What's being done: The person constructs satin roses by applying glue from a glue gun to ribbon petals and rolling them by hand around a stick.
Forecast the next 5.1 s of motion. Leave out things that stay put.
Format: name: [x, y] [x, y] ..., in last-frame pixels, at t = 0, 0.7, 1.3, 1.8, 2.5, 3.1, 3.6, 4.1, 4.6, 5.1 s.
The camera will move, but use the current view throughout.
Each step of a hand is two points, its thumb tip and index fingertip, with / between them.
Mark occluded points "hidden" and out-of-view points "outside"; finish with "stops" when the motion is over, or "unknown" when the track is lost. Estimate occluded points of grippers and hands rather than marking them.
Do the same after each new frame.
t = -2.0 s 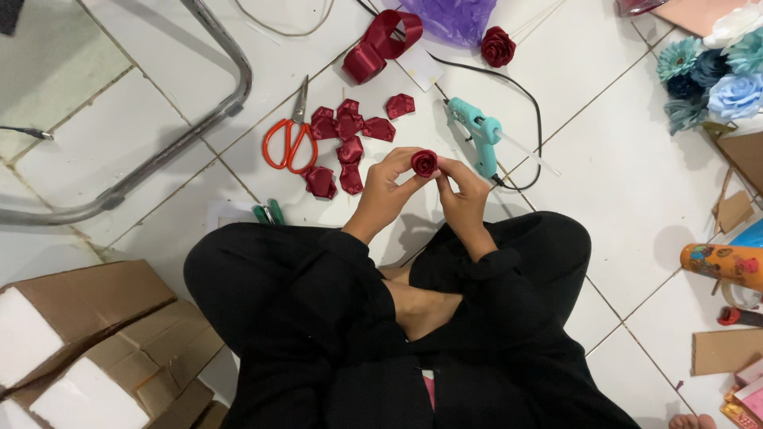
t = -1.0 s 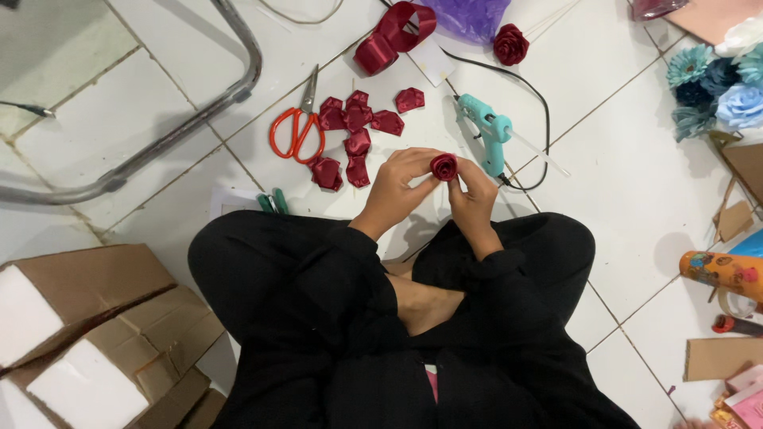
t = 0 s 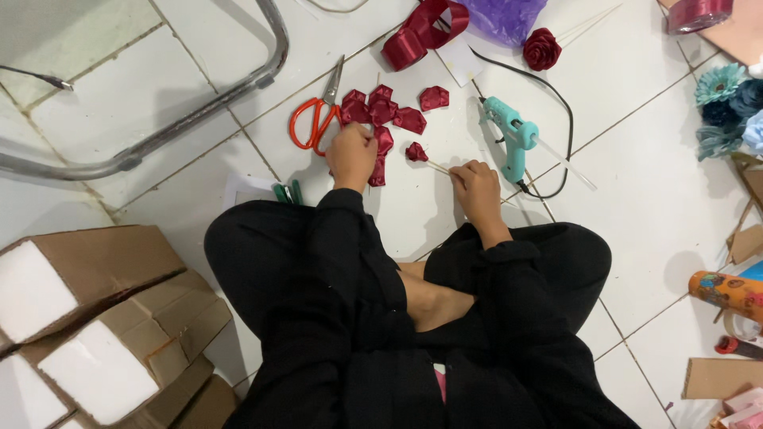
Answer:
teal hot glue gun: [511, 129] [511, 129] [516, 127] [556, 139] [548, 137] [562, 130] [573, 128] [585, 126] [594, 126] [545, 124]
red satin ribbon petal: [381, 97] [397, 101] [414, 105] [451, 88] [477, 92] [480, 93] [487, 106] [497, 114] [497, 114] [441, 122]
left hand: [376, 143]/[368, 140] [377, 103]/[379, 85] [405, 123]/[410, 108] [454, 104]/[446, 94] [472, 105]/[464, 93] [477, 104]/[468, 93] [484, 116]/[477, 103] [492, 125]/[490, 113] [495, 125]/[491, 112] [434, 123]/[430, 111]
right hand: [453, 176]/[453, 174] [478, 168]/[478, 164] [495, 147]/[518, 142] [523, 148]/[531, 157] [517, 146]/[526, 163] [525, 139]/[534, 159] [533, 139]/[535, 158] [538, 141]/[538, 155] [538, 141]/[538, 157] [511, 138]/[523, 141]

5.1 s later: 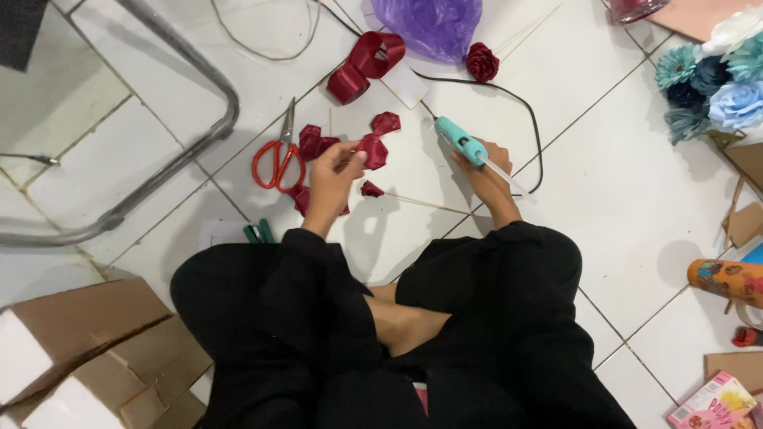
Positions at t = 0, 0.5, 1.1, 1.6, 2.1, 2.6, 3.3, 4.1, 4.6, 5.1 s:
red satin rose on a stick: [372, 189] [363, 189] [350, 179] [392, 186] [412, 196] [409, 188] [393, 187] [386, 186] [377, 188] [378, 187]
teal hot glue gun: [463, 142] [446, 141] stops
red satin ribbon petal: [372, 151] [326, 161] [328, 173] [368, 172] [386, 176] [387, 175] [383, 177] [380, 183] stops
left hand: [366, 153]/[362, 142] [319, 167]/[315, 157] [317, 175]/[316, 163] [358, 168]/[357, 157] [380, 172]/[378, 163] [382, 172]/[382, 163] [381, 172]/[381, 162] [373, 169]/[377, 167] [356, 151]/[384, 159] [364, 150]/[387, 158]
right hand: [452, 154]/[467, 155] [417, 198]/[426, 195] [368, 173]/[370, 162] [411, 182]/[416, 159] [427, 184]/[425, 166] [422, 175]/[420, 162] [408, 174]/[409, 163] [397, 172]/[402, 163] [394, 173]/[398, 152] [394, 167]/[395, 156]

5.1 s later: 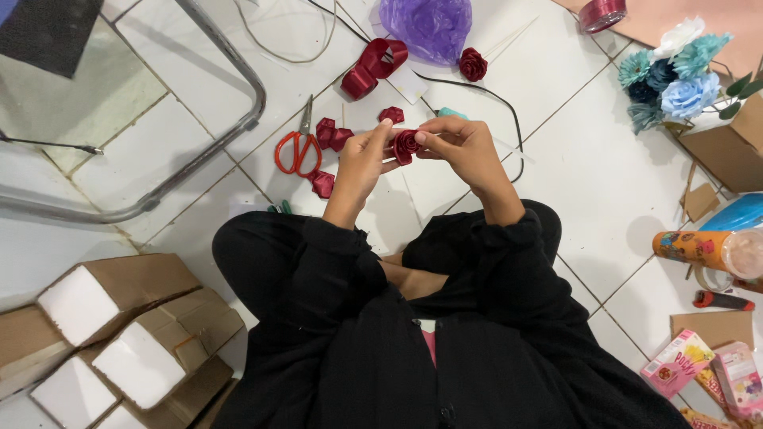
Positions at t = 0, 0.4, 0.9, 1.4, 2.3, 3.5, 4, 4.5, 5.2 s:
red satin rose on a stick: [408, 143] [405, 145] [404, 142] [400, 141] [402, 136] [401, 133] [405, 129] [417, 123] [420, 125]
left hand: [394, 119]/[409, 129] [393, 131]/[407, 128] [401, 145]/[402, 124] [396, 153]/[400, 123] [398, 147]/[395, 121] [409, 148]/[402, 122] [410, 148]/[408, 130] stops
right hand: [415, 135]/[414, 128] [407, 135]/[411, 130] [408, 131]/[408, 129] [405, 133]/[407, 134] [409, 127]/[412, 131] [416, 149]/[413, 131] [417, 145]/[416, 136] [422, 138]/[429, 131] [418, 137]/[439, 124]

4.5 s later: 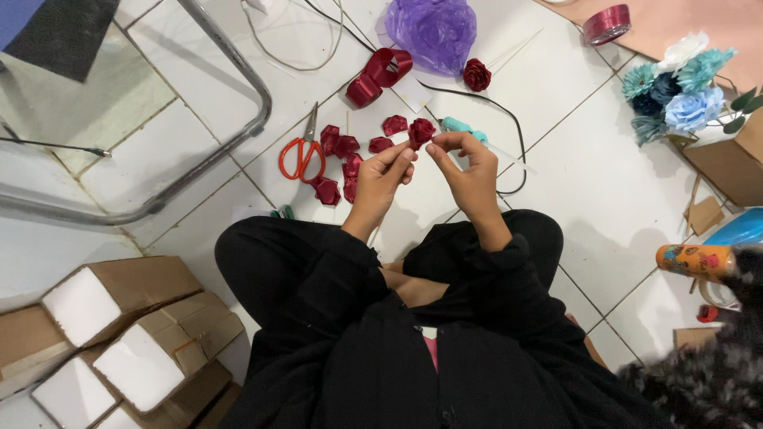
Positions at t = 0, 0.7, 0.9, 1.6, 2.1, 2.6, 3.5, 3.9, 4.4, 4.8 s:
red satin rose on a stick: [421, 132] [424, 134] [425, 135] [428, 136] [420, 137] [421, 138] [429, 148] [431, 142] stops
right hand: [426, 147]/[433, 140] [422, 146]/[443, 134] [423, 147]/[443, 135] [427, 144]/[445, 134] [424, 155]/[435, 140] [414, 165]/[435, 121] [421, 171]/[441, 128] [425, 153]/[445, 146] [434, 146]/[439, 147] [435, 149]/[438, 150]

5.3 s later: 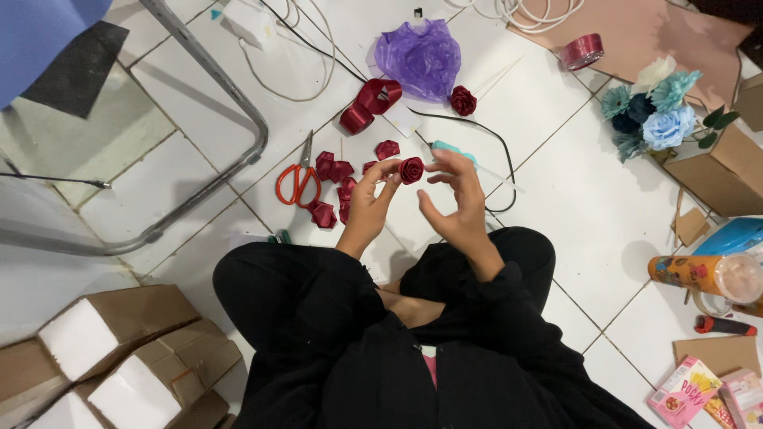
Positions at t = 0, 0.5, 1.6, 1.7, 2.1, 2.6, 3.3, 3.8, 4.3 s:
red satin rose on a stick: [410, 170] [414, 180] [414, 182] [416, 175] [399, 195] [399, 208] stops
teal hot glue gun: [453, 151] [453, 151] [453, 151] [453, 151] [453, 151] [453, 151] [483, 164] [469, 196] [474, 196]
red satin ribbon petal: [386, 149] [386, 149] [386, 149] [386, 149] [386, 149] [387, 143] [409, 133] [415, 149] [418, 154]
left hand: [400, 175]/[406, 161] [408, 184]/[408, 175] [398, 181]/[402, 161] [376, 175]/[379, 167] [356, 189]/[358, 176] [380, 157]/[378, 143] [410, 152]/[413, 144] [412, 161]/[401, 146] [416, 164]/[404, 149]
right hand: [417, 190]/[434, 153] [416, 188]/[420, 179] [412, 187]/[417, 171] [418, 179]/[423, 167] [394, 199]/[403, 188] [452, 184]/[473, 182] [457, 174]/[462, 171] [447, 200]/[462, 207] [456, 200]/[471, 211]

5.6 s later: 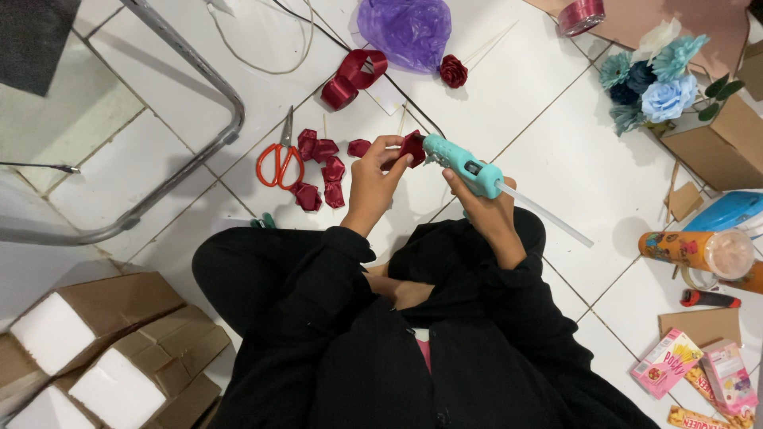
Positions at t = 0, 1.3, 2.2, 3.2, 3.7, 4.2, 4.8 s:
red satin rose on a stick: [387, 188] [387, 188] [381, 194] [383, 157] [383, 159] [382, 161] [377, 164]
teal hot glue gun: [465, 166] [447, 128] [430, 138] stops
red satin ribbon petal: [412, 148] [349, 143] [322, 163] [342, 169] [344, 172] [349, 172] [349, 179]
left hand: [409, 156]/[404, 142] [349, 159]/[344, 148] [330, 171]/[322, 163] [356, 165]/[352, 153] [356, 165]/[352, 152] [362, 166]/[358, 150] [359, 165]/[367, 153]
right hand: [447, 171]/[458, 189] [466, 171]/[489, 154] [385, 203]/[374, 189] [383, 164]/[385, 154] [383, 164]/[386, 153] [381, 165]/[382, 154] [380, 170]/[382, 156]

